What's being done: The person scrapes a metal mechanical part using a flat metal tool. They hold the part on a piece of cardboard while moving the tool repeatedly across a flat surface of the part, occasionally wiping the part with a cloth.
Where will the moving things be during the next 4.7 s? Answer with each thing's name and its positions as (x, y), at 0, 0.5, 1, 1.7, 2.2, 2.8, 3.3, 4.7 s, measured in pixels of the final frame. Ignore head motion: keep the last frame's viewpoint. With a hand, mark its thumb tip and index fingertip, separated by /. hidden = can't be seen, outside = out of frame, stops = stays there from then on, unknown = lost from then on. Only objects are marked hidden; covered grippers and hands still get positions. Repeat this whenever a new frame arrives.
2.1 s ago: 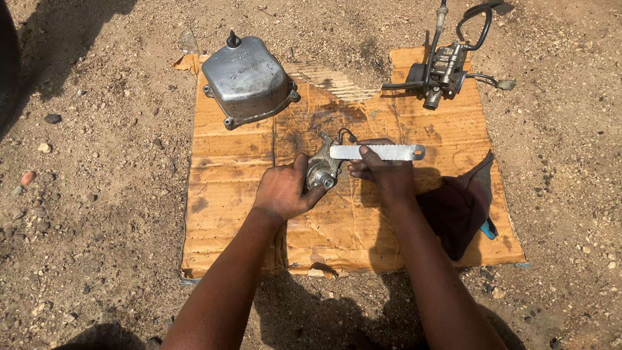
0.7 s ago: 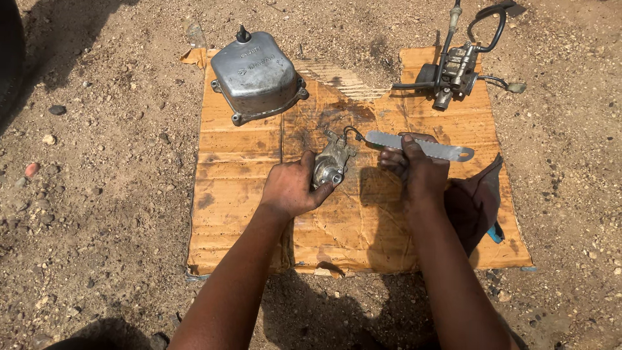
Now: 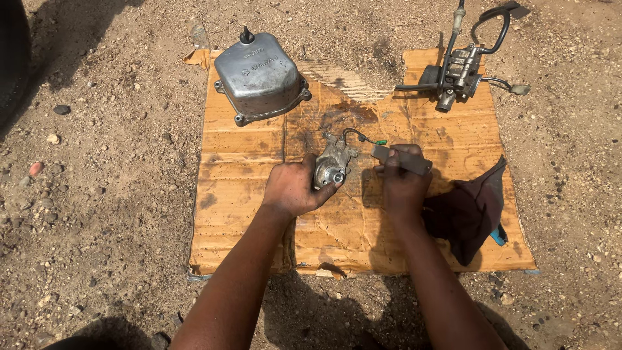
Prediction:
small cast metal engine part with wire: (332, 164) (332, 164) (332, 164) (333, 164) (341, 159) (340, 155) (295, 136) (336, 163)
flat serrated metal blade: (401, 159) (395, 159) (394, 154) (403, 153) (443, 153) (445, 151) (438, 152) (401, 156)
left hand: (334, 186)/(314, 160) (334, 186)/(312, 162) (336, 185)/(309, 162) (336, 186)/(310, 158) (318, 187)/(328, 157) (321, 173)/(321, 149) (279, 142)/(283, 138) (324, 178)/(322, 137)
right hand: (389, 153)/(386, 153) (382, 153)/(381, 155) (381, 150)/(380, 151) (395, 147)/(391, 146) (439, 145)/(430, 144) (437, 142)/(430, 141) (432, 143)/(423, 142) (389, 152)/(387, 160)

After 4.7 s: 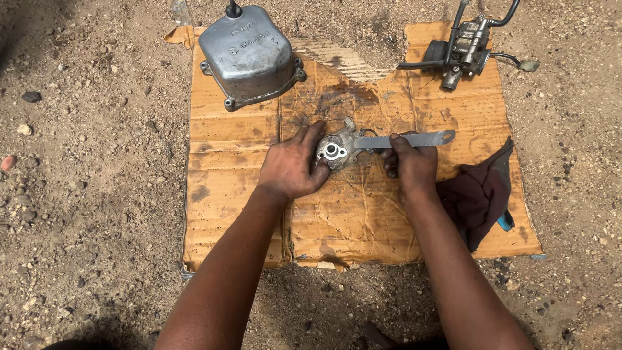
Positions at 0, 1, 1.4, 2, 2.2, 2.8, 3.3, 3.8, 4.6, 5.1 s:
left hand: (324, 165)/(322, 120) (331, 156)/(331, 128) (332, 154)/(332, 126) (332, 155)/(332, 126) (332, 156)/(332, 127) (332, 153)/(331, 126) (331, 151)/(329, 127) (333, 151)/(328, 128) (337, 157)/(324, 134) (333, 157)/(320, 136)
right hand: (393, 135)/(390, 144) (385, 142)/(384, 151) (387, 142)/(384, 150) (386, 139)/(382, 150) (385, 140)/(378, 152) (396, 135)/(388, 151) (386, 138)/(380, 151) (393, 137)/(384, 153) (389, 140)/(387, 158) (388, 135)/(381, 151)

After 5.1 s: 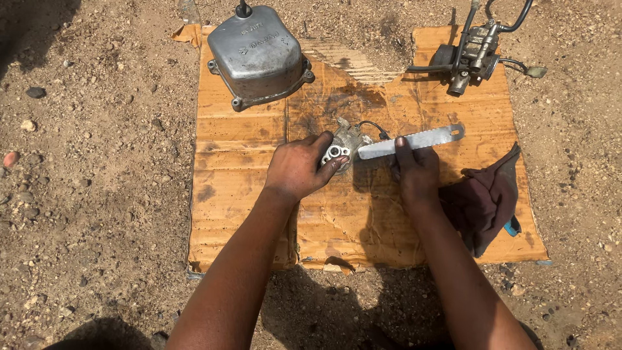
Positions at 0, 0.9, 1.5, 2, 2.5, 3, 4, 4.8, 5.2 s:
flat serrated metal blade: (411, 142) (397, 154) (399, 159) (404, 158) (377, 168) (395, 143) (394, 151) (395, 150) (387, 155)
left hand: (342, 160)/(329, 138) (339, 152)/(325, 143) (337, 148)/(323, 139) stops
right hand: (396, 138)/(389, 154) (385, 150)/(378, 160) (386, 152)/(387, 152) (397, 150)/(394, 152) (363, 159)/(363, 158) (376, 142)/(379, 143) (386, 148)/(380, 153) (388, 147)/(386, 146) (387, 150)/(381, 150)

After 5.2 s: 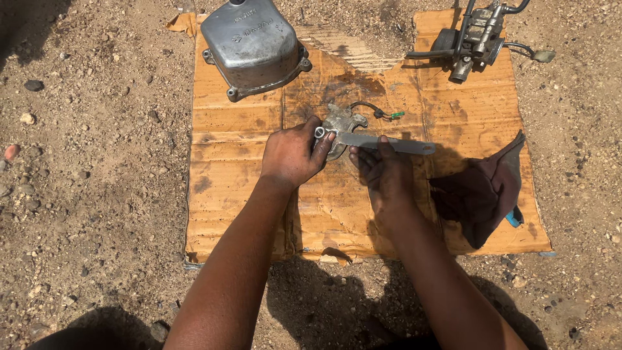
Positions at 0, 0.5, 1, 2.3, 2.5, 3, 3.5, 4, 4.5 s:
small cast metal engine part with wire: (335, 130) (340, 136) (340, 131) (342, 135) (343, 133) (343, 136) stops
flat serrated metal blade: (387, 144) (397, 129) (400, 139) (386, 138) (398, 140) (419, 134) (415, 133) (408, 138) (414, 128)
left hand: (332, 136)/(318, 127) (336, 146)/(324, 131) (337, 140)/(324, 123) (341, 145)/(324, 134) (338, 144)/(322, 134) (339, 145)/(326, 132) (335, 154)/(335, 126) stops
right hand: (387, 139)/(380, 139) (382, 128)/(385, 127) (392, 135)/(390, 134) (376, 137)/(374, 141) (386, 137)/(385, 139) (411, 127)/(407, 131) (401, 130)/(401, 133) (401, 132)/(396, 137) (404, 124)/(403, 131)

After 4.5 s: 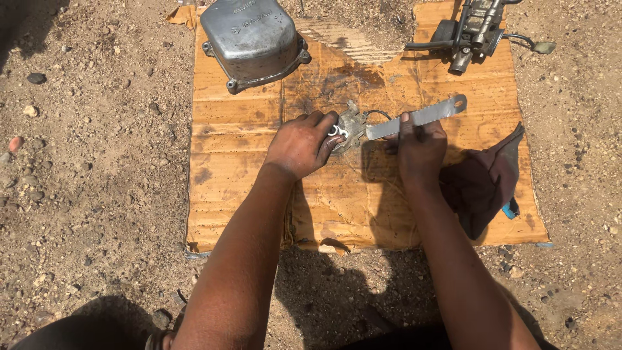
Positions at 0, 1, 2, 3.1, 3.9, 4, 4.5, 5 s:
small cast metal engine part with wire: (347, 129) (350, 126) (352, 129) (357, 126) (359, 137) (352, 127) (355, 127) (349, 152)
flat serrated metal blade: (416, 118) (406, 124) (406, 122) (402, 125) (466, 116) (473, 116) (479, 121) (455, 108)
left hand: (336, 142)/(333, 119) (336, 146)/(337, 119) (340, 148)/(336, 122) (333, 147)/(340, 122) (360, 158)/(341, 152) (333, 150)/(342, 145) (353, 154)/(344, 158) (351, 188)/(319, 121)
right hand: (406, 114)/(405, 122) (395, 119)/(393, 130) (392, 122)/(390, 131) (397, 119)/(388, 127) (468, 106)/(454, 113) (473, 107)/(461, 113) (479, 110)/(464, 116) (446, 102)/(438, 107)

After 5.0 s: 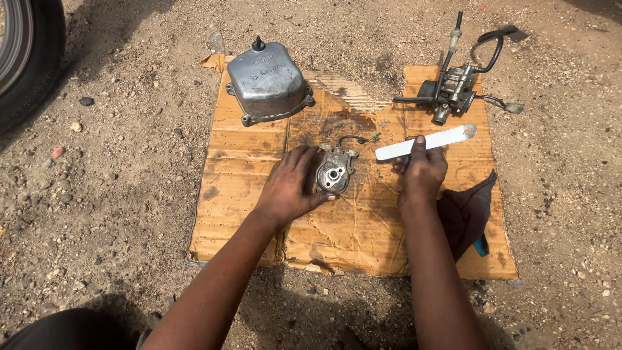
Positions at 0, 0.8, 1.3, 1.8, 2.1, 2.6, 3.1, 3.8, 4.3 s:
flat serrated metal blade: (426, 143) (370, 141) (379, 139) (391, 136) (390, 135) (382, 147) (381, 150) (368, 149) (373, 149)
left hand: (334, 202)/(312, 145) (341, 190)/(330, 141) stops
right hand: (419, 138)/(412, 141) (364, 147)/(362, 147) (373, 144)/(369, 143) (374, 144)/(370, 145) (370, 148)/(367, 150) (373, 150)/(371, 152) (368, 153)/(366, 152) (364, 153)/(361, 156) (359, 155)/(357, 159)

